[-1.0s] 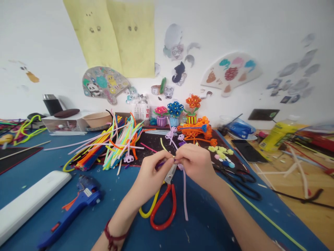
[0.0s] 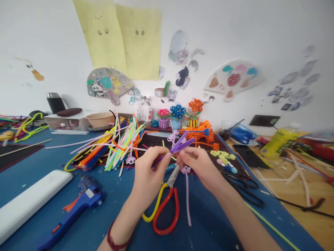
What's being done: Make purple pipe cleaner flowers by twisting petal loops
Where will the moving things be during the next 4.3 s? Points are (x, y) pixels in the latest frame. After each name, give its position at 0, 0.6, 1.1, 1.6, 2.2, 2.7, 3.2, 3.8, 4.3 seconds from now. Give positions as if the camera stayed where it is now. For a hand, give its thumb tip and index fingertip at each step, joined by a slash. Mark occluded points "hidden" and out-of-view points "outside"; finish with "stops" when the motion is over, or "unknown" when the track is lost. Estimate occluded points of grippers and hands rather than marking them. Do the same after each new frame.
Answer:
purple pipe cleaner bundle: (173, 151) (186, 150) (174, 148) (170, 153) (181, 152) (182, 163) (184, 176) (175, 167) (173, 159)
left hand: (169, 156)/(171, 158) (179, 156)/(180, 166) (172, 156)/(169, 153) (165, 153)/(164, 157) (165, 154)/(167, 149) (177, 164)/(185, 165) (181, 173)/(180, 177) (155, 154)/(154, 160) (169, 166)/(172, 172)
right hand: (177, 152)/(174, 157) (176, 156)/(176, 152) (170, 159)/(181, 169) (169, 160)/(172, 165) (182, 152)/(180, 156) (184, 157)/(176, 163) (180, 176)/(182, 186) (175, 166)/(176, 175) (175, 162)/(175, 168)

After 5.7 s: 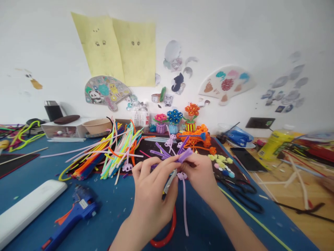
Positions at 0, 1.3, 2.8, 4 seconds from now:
purple pipe cleaner bundle: (176, 157) (170, 165) (158, 164) (164, 172)
left hand: (173, 175)/(182, 168) (169, 180)/(173, 177) (162, 166)/(160, 175) (166, 179)/(162, 177)
right hand: (178, 161)/(177, 171) (171, 167)/(167, 171) (169, 182)/(155, 166) (166, 175)/(167, 174)

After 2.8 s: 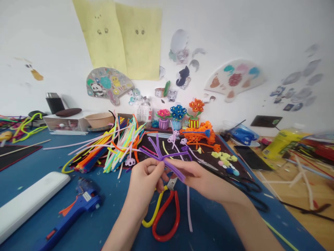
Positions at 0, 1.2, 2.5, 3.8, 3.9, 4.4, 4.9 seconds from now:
purple pipe cleaner bundle: (163, 159) (169, 167) (170, 163) (187, 150) (187, 150) (184, 152) (184, 153)
left hand: (167, 162)/(165, 171) (171, 175)/(166, 173) (168, 160)/(166, 166) (190, 150)/(184, 156) (192, 157)/(183, 160) (183, 152)/(176, 155) (187, 156)/(178, 158)
right hand: (174, 178)/(160, 162) (171, 171)/(171, 169) (172, 161)/(172, 163) (186, 146)/(185, 152) (186, 147)/(186, 152) (186, 145)/(183, 155) (185, 147)/(182, 156)

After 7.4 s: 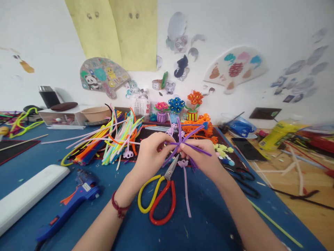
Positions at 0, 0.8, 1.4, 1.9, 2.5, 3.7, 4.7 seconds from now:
purple pipe cleaner bundle: (181, 144) (176, 148) (178, 148) (175, 146) (175, 150) (176, 144) (175, 143)
left hand: (174, 144)/(174, 147) (179, 149)/(177, 151) (173, 150)/(175, 158) (172, 139)/(171, 152) (176, 150)/(174, 156) (176, 143)/(171, 152) (175, 139)/(173, 140)
right hand: (181, 144)/(181, 156) (177, 153)/(176, 160) (176, 150)/(180, 164) (177, 150)/(175, 156) (175, 153)/(178, 163) (176, 147)/(177, 154) (176, 144)/(174, 143)

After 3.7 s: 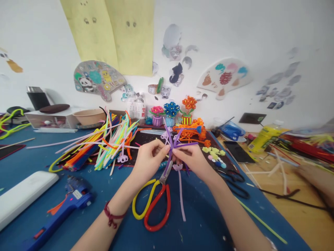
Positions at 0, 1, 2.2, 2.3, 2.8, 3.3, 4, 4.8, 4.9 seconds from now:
left hand: (172, 147)/(166, 156) (171, 143)/(169, 145) (169, 149)/(161, 153) (168, 149)/(161, 153) (168, 149)/(161, 155) (170, 149)/(163, 155) (170, 148)/(162, 153) (173, 154)/(165, 156) (173, 154)/(165, 157)
right hand: (171, 151)/(172, 158) (172, 149)/(169, 148) (173, 149)/(171, 159) (172, 151)/(170, 158) (172, 151)/(170, 158) (171, 151)/(170, 161) (172, 147)/(171, 161) (169, 155)/(169, 167) (169, 155)/(169, 165)

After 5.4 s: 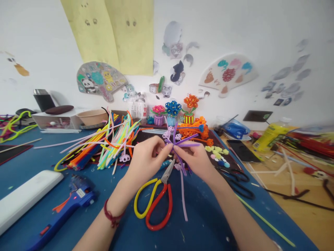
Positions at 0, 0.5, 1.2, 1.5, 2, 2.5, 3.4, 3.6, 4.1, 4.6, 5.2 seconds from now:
left hand: (173, 147)/(167, 152) (175, 146)/(174, 159) (172, 152)/(169, 155) (176, 154)/(173, 154) (168, 152)/(173, 156) (176, 151)/(173, 153) (171, 147)/(169, 154) (170, 147)/(166, 157) (176, 154)/(173, 155) (169, 143)/(168, 156) (167, 141)/(164, 142)
right hand: (173, 148)/(174, 154) (177, 145)/(175, 151) (172, 155)/(170, 160) (173, 153)/(176, 160) (174, 150)/(178, 158) (174, 152)/(174, 157) (174, 151)/(175, 158) (172, 153)/(170, 158) (173, 153)/(175, 160) (174, 146)/(175, 152) (182, 139)/(173, 143)

